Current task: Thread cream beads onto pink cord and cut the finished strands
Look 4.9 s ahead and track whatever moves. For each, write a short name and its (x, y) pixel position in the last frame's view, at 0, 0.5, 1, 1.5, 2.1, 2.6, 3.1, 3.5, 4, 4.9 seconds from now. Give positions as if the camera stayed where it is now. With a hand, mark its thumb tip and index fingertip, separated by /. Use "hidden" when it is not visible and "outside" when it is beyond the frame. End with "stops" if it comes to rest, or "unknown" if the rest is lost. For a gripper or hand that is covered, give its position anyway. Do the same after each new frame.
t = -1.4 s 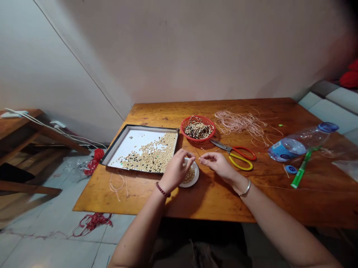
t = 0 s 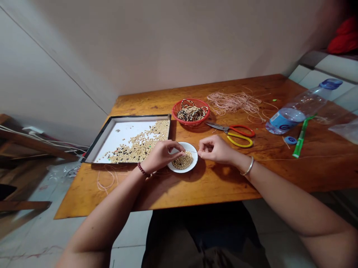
pink cord strung with cream beads: (198, 153) (197, 154) (197, 155) (192, 151) (193, 150) (193, 151) (191, 152) (195, 145) (195, 151) (196, 153)
left hand: (186, 154)/(184, 153) (185, 155)/(183, 153) (185, 155)/(184, 153) (182, 151)/(181, 149) (183, 151)/(182, 149) (184, 152)/(183, 150) (184, 153)/(183, 151) (184, 153)/(184, 145) (184, 152)/(181, 147) (184, 152)/(182, 147)
right hand: (199, 155)/(203, 156) (198, 157)/(202, 158) (199, 157)/(201, 159) (192, 154)/(195, 156) (193, 152)/(195, 154) (194, 153)/(194, 155) (189, 154)/(192, 156) (194, 148)/(199, 150) (195, 155)/(201, 155) (194, 156)/(201, 155)

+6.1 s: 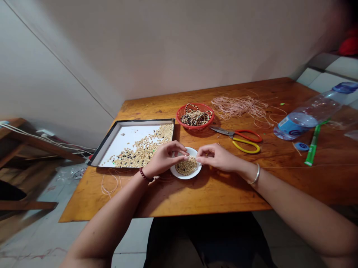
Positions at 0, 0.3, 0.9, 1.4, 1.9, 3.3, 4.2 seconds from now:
pink cord strung with cream beads: (197, 158) (199, 156) (199, 157) (199, 157) (195, 160) (197, 159) (204, 154)
left hand: (189, 159)/(186, 152) (188, 158)/(186, 150) (189, 158)/(186, 153) (189, 158)/(186, 153) (190, 160)/(189, 159) (189, 156)/(189, 157) (191, 171)/(190, 157)
right hand: (195, 161)/(198, 163) (197, 159)/(204, 159) (198, 159)/(204, 160) (198, 159)/(204, 160) (194, 163)/(196, 164) (199, 147)/(198, 146) (198, 147)/(200, 151)

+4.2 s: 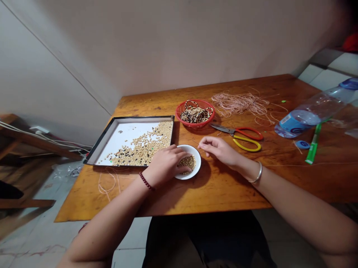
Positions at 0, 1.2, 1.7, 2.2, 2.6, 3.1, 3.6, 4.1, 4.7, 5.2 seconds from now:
pink cord strung with cream beads: (205, 152) (211, 155) (211, 156) (210, 158) (209, 160) (210, 158) (209, 159) (210, 159) (209, 159) (206, 155)
left hand: (191, 170)/(190, 155) (192, 158)/(190, 152) (192, 159)/(190, 152) (191, 159)/(191, 154) (193, 160)/(191, 154) (193, 163)/(191, 152) (193, 163)/(192, 152) (192, 159)/(188, 150) (192, 157)/(188, 151) (188, 151)/(186, 154)
right hand: (198, 146)/(200, 149) (201, 155)/(208, 159) (198, 157)/(212, 159) (199, 159)/(212, 161) (196, 160)/(210, 162) (197, 159)/(212, 161) (197, 159)/(211, 161) (198, 159)/(212, 161) (197, 159)/(209, 162) (198, 153)/(211, 160)

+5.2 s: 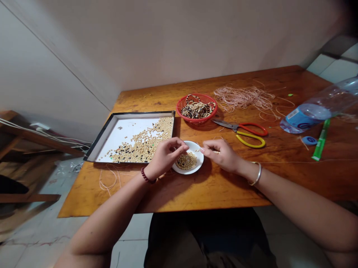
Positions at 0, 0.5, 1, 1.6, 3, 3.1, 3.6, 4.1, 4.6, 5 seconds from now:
left hand: (189, 148)/(187, 151) (193, 154)/(189, 148) (194, 156)/(189, 148) (194, 156)/(194, 155) (196, 165)/(194, 163) (197, 164)/(192, 162) (193, 160)/(192, 158) (184, 146)/(181, 145) (193, 165)/(192, 154) (192, 162)/(190, 162)
right hand: (199, 150)/(213, 156) (199, 151)/(212, 157) (199, 154)/(213, 158) (200, 154)/(214, 158) (195, 156)/(199, 166) (195, 156)/(199, 165) (195, 156)/(198, 162) (203, 138)/(204, 144) (202, 139)/(208, 143) (202, 139)/(208, 144)

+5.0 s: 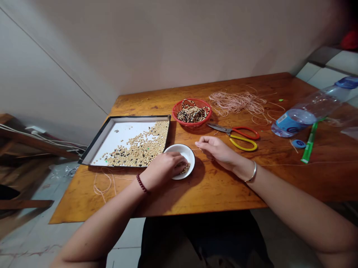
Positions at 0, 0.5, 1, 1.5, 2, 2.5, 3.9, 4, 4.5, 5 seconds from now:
pink cord strung with cream beads: (204, 150) (202, 154) (200, 158) (198, 162) (200, 155) (200, 155) (200, 158) (201, 157) (196, 158) (199, 158)
left hand: (187, 166)/(184, 166) (187, 160)/(185, 160) (185, 161)/(181, 162) (185, 161)/(180, 162) (185, 158)/(182, 158) (188, 160)/(184, 160) (188, 162)/(185, 161) (189, 163)/(185, 162) (182, 161)/(183, 161) (181, 160)/(179, 162)
right hand: (195, 144)/(202, 148) (192, 158)/(197, 159) (192, 159)/(196, 162) (191, 161)/(194, 164) (189, 155)/(194, 157) (186, 160)/(192, 160) (190, 159)/(192, 161) (190, 159)/(192, 160) (187, 158)/(188, 160) (186, 159)/(191, 162)

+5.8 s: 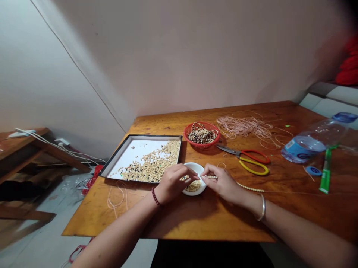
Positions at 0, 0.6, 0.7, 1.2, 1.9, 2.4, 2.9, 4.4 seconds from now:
pink cord strung with cream beads: (211, 177) (214, 174) (213, 175) (214, 174) (216, 174) (216, 173) (217, 172) (210, 177)
left hand: (196, 178)/(194, 178) (199, 179)/(190, 178) (199, 178)/(190, 178) (199, 178)/(189, 177) (199, 180)/(188, 179) (198, 179)/(188, 177) (198, 175)/(189, 170) (201, 177)/(199, 175)
right hand: (200, 176)/(203, 178) (204, 177)/(205, 177) (204, 177)/(205, 177) (205, 177)/(206, 177) (204, 177)/(207, 176) (205, 175)/(207, 175) (206, 173)/(208, 174) (208, 169)/(208, 175)

